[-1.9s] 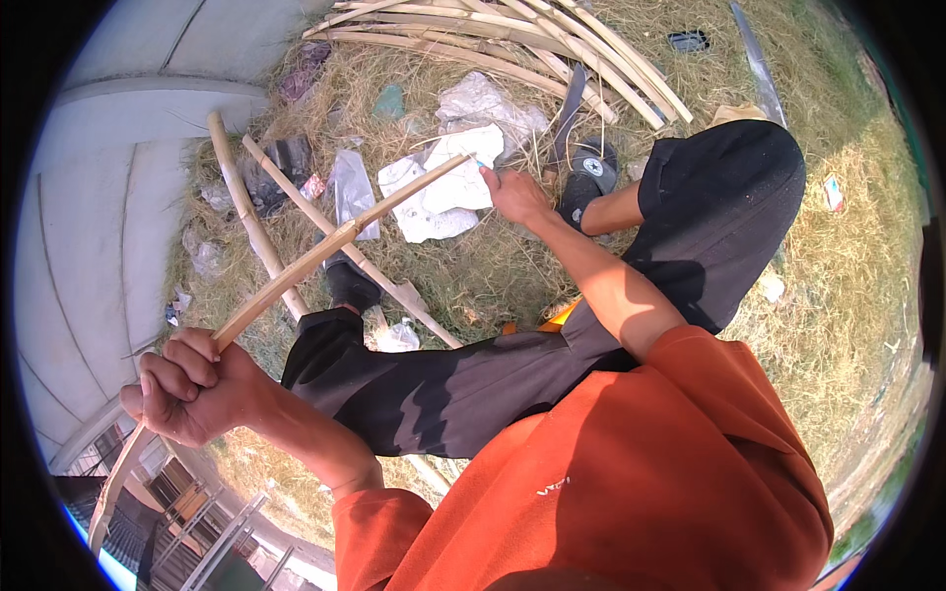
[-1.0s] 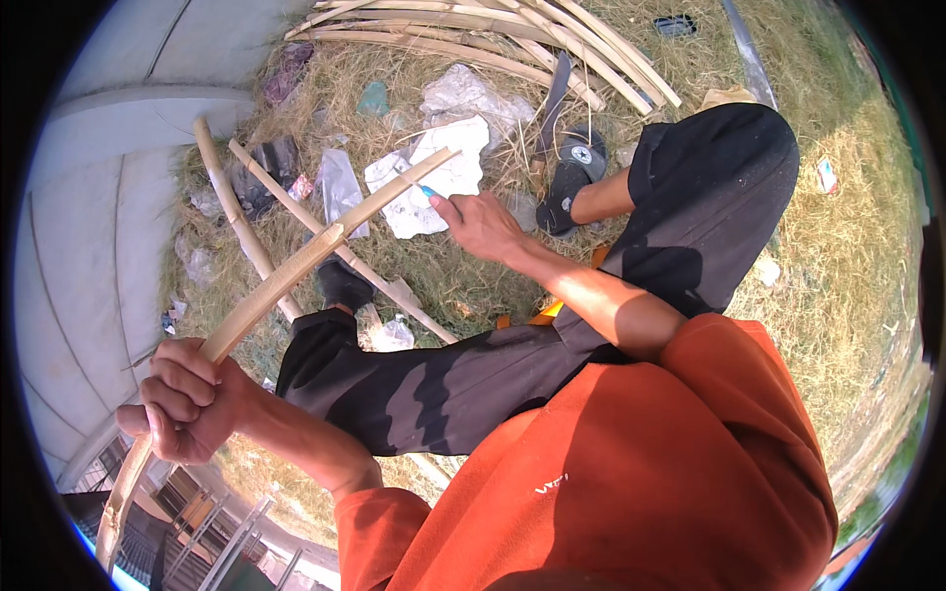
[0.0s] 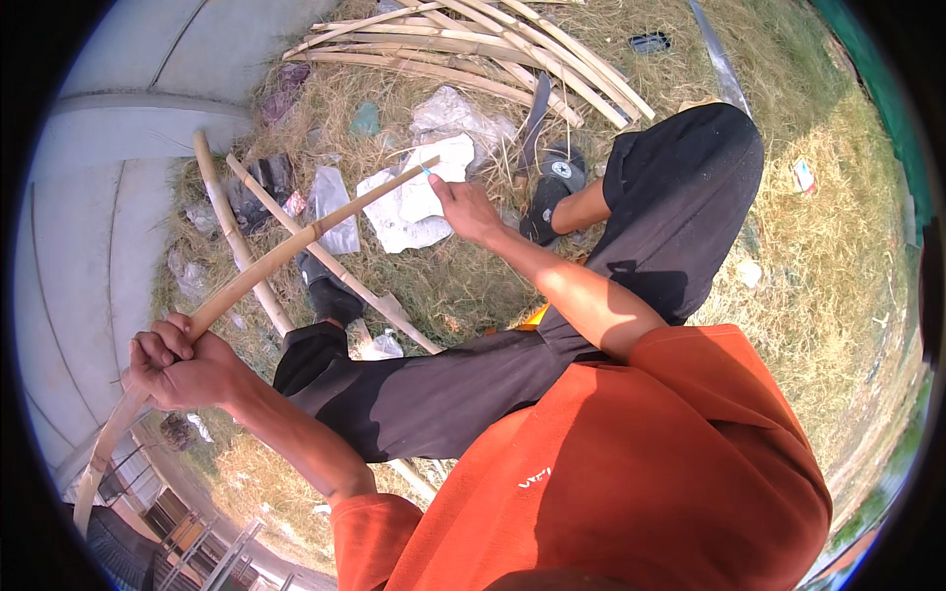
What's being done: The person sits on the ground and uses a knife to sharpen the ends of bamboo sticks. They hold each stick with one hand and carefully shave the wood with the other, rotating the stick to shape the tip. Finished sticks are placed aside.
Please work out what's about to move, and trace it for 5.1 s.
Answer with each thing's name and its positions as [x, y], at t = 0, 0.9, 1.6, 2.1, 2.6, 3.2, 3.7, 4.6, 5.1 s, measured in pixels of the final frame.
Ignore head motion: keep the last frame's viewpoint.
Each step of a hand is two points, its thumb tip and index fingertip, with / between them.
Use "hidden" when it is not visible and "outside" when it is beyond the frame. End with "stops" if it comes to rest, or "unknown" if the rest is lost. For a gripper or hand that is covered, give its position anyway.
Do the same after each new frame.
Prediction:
split bamboo strip: [266, 266] [273, 251] [259, 258] [261, 261] [271, 255] [234, 242] [256, 190] [80, 198] [98, 397]
knife with blue handle: [429, 173] [412, 177] [427, 167] [390, 189] [449, 171] [433, 131] [404, 47] [109, 115] [239, 178]
left hand: [132, 344]/[156, 367] [122, 329]/[152, 357] [123, 326]/[151, 351] [126, 328]/[155, 354] [119, 329]/[152, 360] [122, 368]/[140, 367] [174, 302]/[175, 293] unknown
right hand: [433, 180]/[448, 206] [430, 170]/[452, 201] [430, 171]/[451, 202] [396, 191]/[430, 223] [446, 171]/[469, 194] [424, 133]/[403, 173] [352, 85]/[358, 105] [111, 216]/[168, 176] [253, 232]/[276, 252]

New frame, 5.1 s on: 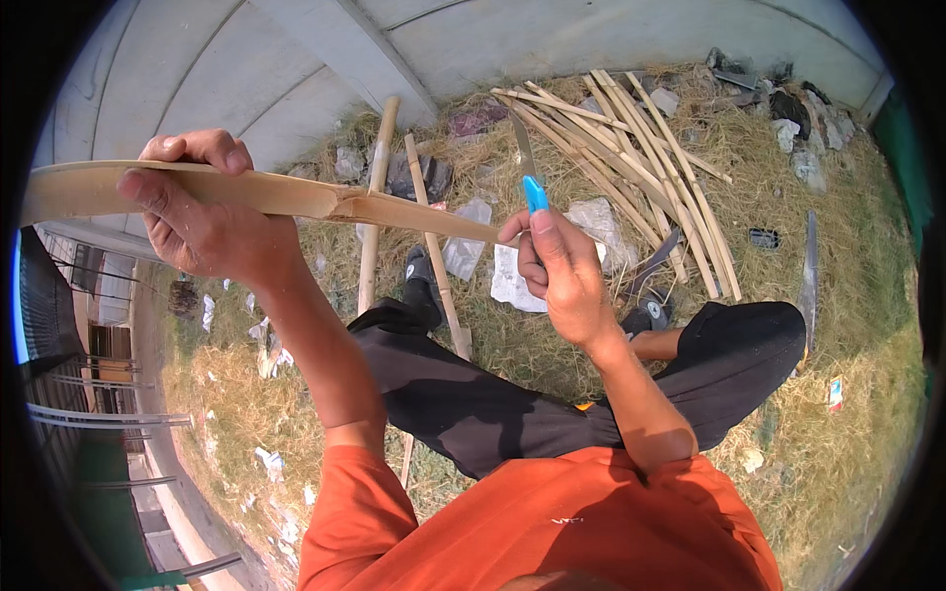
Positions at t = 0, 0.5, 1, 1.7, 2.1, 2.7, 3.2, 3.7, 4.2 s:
split bamboo strip: [318, 201] [453, 261] [405, 296] [444, 300] [434, 283] [411, 250] [433, 296] stops
knife with blue handle: [531, 183] [568, 227] [578, 289] [491, 287] [477, 272] [517, 248] [518, 289] [490, 271] [488, 273]
left hand: [120, 194]/[181, 136] [336, 299]/[382, 248] [222, 438]/[253, 349] [370, 373]/[394, 307] [358, 330]/[381, 280] [217, 317]/[277, 256] [196, 469]/[270, 382] [255, 390]/[321, 325] [258, 400]/[319, 335]
right hand: [530, 219]/[508, 239] [550, 253]/[547, 254] [585, 306]/[568, 324] [503, 298]/[516, 308] [487, 284]/[505, 291] [525, 267]/[528, 298] [529, 314]/[539, 333] [502, 292]/[514, 316] [497, 287]/[512, 303]

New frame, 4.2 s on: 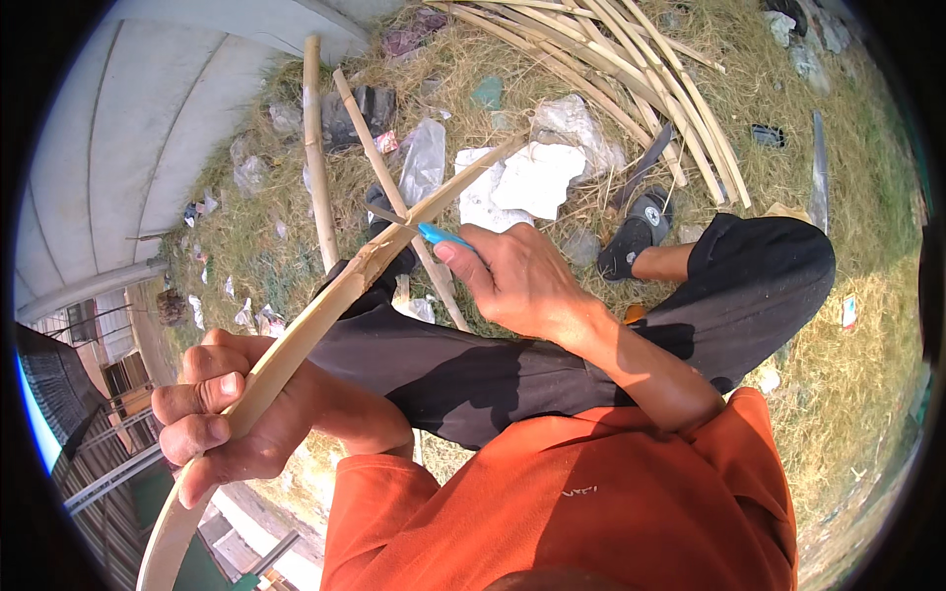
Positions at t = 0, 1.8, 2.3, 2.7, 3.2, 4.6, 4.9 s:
split bamboo strip: [340, 294] [336, 315] [346, 309] [330, 307] [339, 302] [296, 316] [289, 356]
knife with blue handle: [426, 230] [455, 221] [465, 218] [398, 272] [434, 248] [414, 266] [361, 281]
left hand: [195, 507]/[216, 418] [244, 535]/[259, 450] [244, 531]/[261, 444] [203, 494]/[235, 416] [212, 489]/[243, 411] [132, 521]/[155, 469] [140, 577]/[155, 521]
right hand: [439, 251]/[469, 259] [463, 250]/[491, 266] [476, 242]/[500, 263] [414, 295]/[447, 310] [446, 274]/[476, 281] [428, 297]/[460, 304] [387, 303]/[421, 313]

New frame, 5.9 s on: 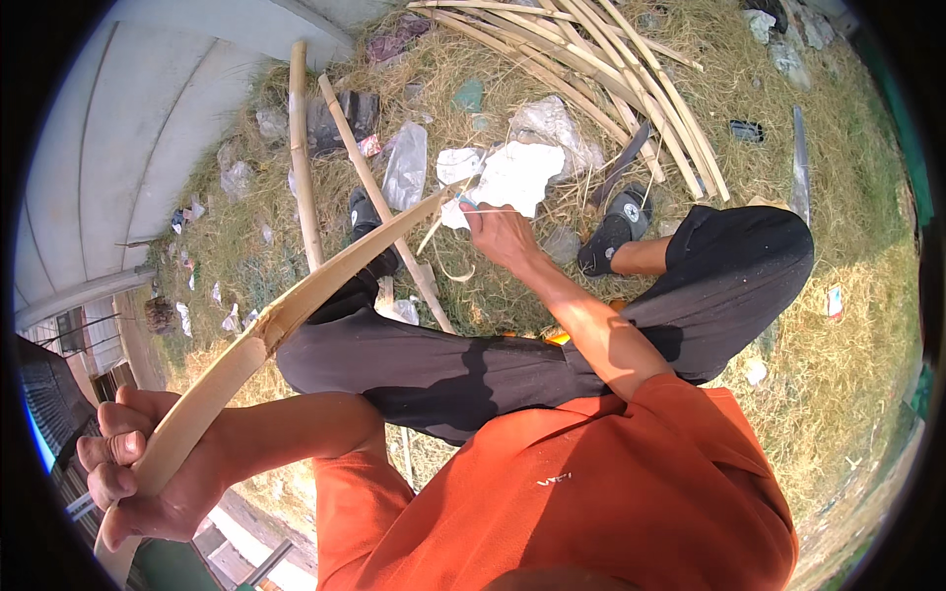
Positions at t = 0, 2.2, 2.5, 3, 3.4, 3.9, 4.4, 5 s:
split bamboo strip: [288, 313] hidden [265, 254] [290, 333] [279, 361] [257, 366] [247, 363] [260, 369]
knife with blue handle: [464, 201] [532, 192] [528, 194] [366, 302] [386, 289] [574, 231] [307, 336] [408, 276]
right hand: [459, 208]/[478, 230] [533, 195]/[549, 208] [532, 195]/[535, 231] [388, 334]/[416, 331] [403, 310]/[426, 293] [563, 238]/[574, 254] [339, 371]/[371, 369] [427, 298]/[452, 310]

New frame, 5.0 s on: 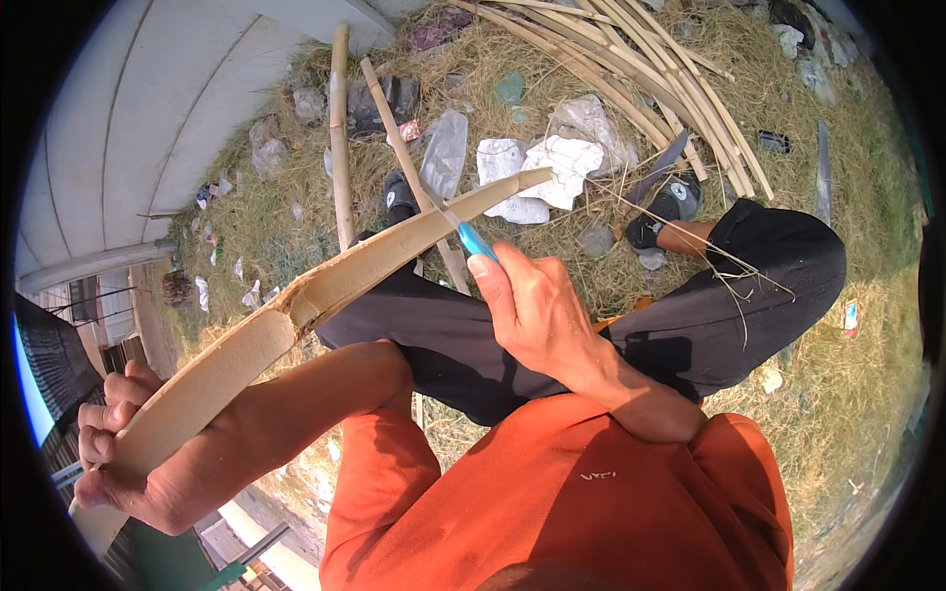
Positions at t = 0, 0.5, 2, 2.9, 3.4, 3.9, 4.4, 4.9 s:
split bamboo strip: [310, 298] [303, 287] [307, 293] [337, 299] [357, 263] [369, 251] [369, 249] [359, 242]
knife with blue handle: [466, 233] [391, 255] [357, 278] [394, 286] [483, 206] [514, 192] [513, 196] [546, 178]
left hand: [77, 473]/[103, 426] [76, 468]/[92, 430] [79, 469]/[104, 441] [93, 505]/[121, 480] [81, 446]/[113, 443] [79, 420]/[118, 410] [80, 416]/[113, 418] [69, 418]/[101, 409]
right hand: [485, 256]/[505, 274] [414, 291]/[450, 287] [393, 314]/[430, 314] [445, 295]/[478, 302] [497, 226]/[518, 244] [517, 208]/[534, 228] [537, 203]/[550, 228] [555, 188]/[559, 215]

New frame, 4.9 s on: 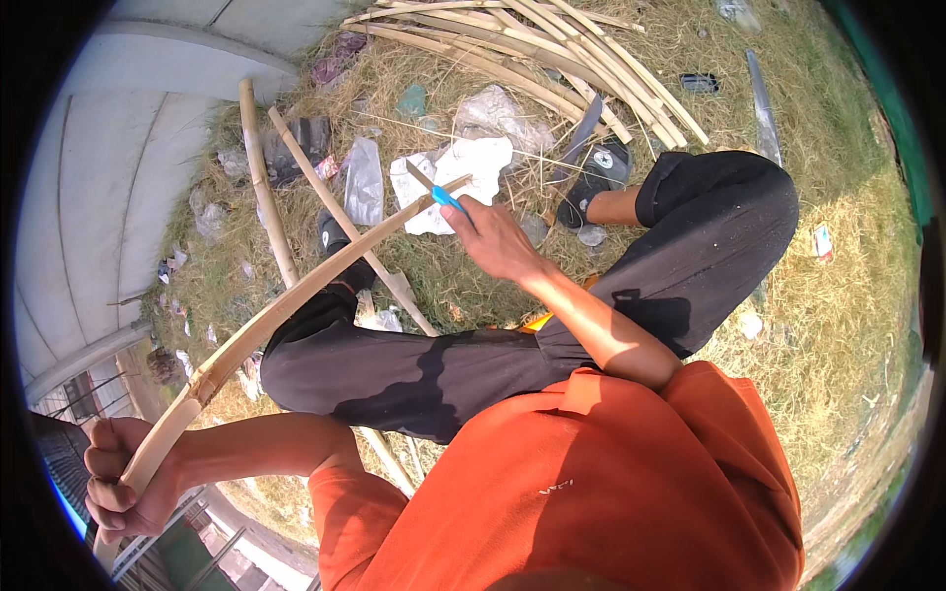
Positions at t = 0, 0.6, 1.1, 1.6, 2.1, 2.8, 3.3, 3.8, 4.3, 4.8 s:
split bamboo strip: [273, 316] [286, 315] [297, 304] [301, 319] [284, 321] [293, 322] [302, 311] [313, 326] [313, 315] [327, 322]
knife with blue handle: [439, 195] [461, 188] [433, 204] [413, 219] [413, 202] [439, 198] [491, 182] [476, 190] stops
left hand: [101, 523]/[120, 510] [111, 517]/[133, 508] [97, 493]/[119, 500] [109, 507]/[124, 509] [105, 500]/[117, 492] [116, 511]/[128, 512] [122, 521]/[139, 519] [132, 544]/[153, 527] [129, 543]/[145, 525] [148, 551]/[160, 533]
right hand: [447, 204]/[465, 226] [467, 202]/[481, 221] [430, 213]/[448, 234] [421, 227]/[439, 239] [425, 196]/[442, 219] [445, 204]/[466, 221] [490, 188]/[507, 203] [476, 195]/[490, 216] [491, 193]/[504, 216] [484, 196]/[494, 221]

